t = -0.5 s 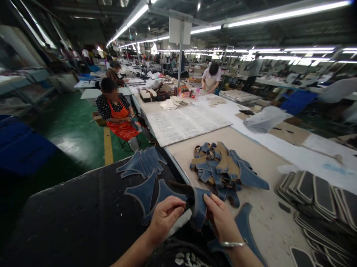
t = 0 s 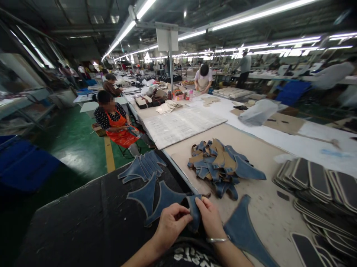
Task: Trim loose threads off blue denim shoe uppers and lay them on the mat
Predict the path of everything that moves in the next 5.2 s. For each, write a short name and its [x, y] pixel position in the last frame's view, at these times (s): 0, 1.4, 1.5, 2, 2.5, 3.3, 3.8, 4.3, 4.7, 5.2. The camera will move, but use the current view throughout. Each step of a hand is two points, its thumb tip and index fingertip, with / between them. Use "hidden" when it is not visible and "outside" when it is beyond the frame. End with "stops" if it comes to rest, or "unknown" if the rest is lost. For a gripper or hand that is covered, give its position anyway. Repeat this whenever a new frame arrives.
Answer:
blue denim shoe upper: [193, 209] [192, 219] [191, 220] [192, 218] [193, 218] [193, 219] [195, 223] [198, 229] [197, 228] [195, 224]
left hand: [191, 217]/[190, 216] [188, 210]/[184, 216] [187, 210]/[184, 216] [187, 211]/[192, 219] [193, 221]/[193, 224] [193, 226]/[194, 223] [195, 226]/[195, 225] [198, 235]/[199, 231] [198, 231]/[198, 228] [194, 228]/[194, 230]
right hand: [196, 198]/[199, 208] [198, 217]/[197, 220] [196, 220]/[195, 223] [195, 213]/[200, 228] [197, 212]/[199, 225] [196, 215]/[198, 229] [201, 222]/[202, 228] [204, 233]/[200, 239] [201, 225]/[202, 233] [199, 225]/[199, 233]

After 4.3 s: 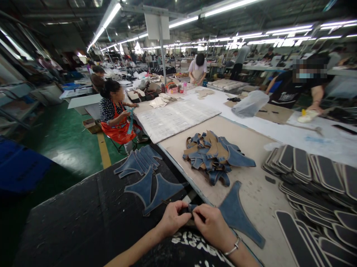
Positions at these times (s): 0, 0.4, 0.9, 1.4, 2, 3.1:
blue denim shoe upper: [191, 211] [190, 210] [188, 207] [188, 199] [188, 204] [190, 215]
left hand: [191, 216]/[192, 213] [191, 212]/[191, 211] [188, 211]/[188, 212] [187, 204]/[188, 207] [190, 207]/[188, 210] [190, 207]/[186, 215]
right hand: [197, 214]/[193, 219] [195, 208]/[195, 215] [192, 207]/[193, 214] [190, 205]/[194, 193] [193, 207]/[193, 190] [191, 211]/[196, 222]

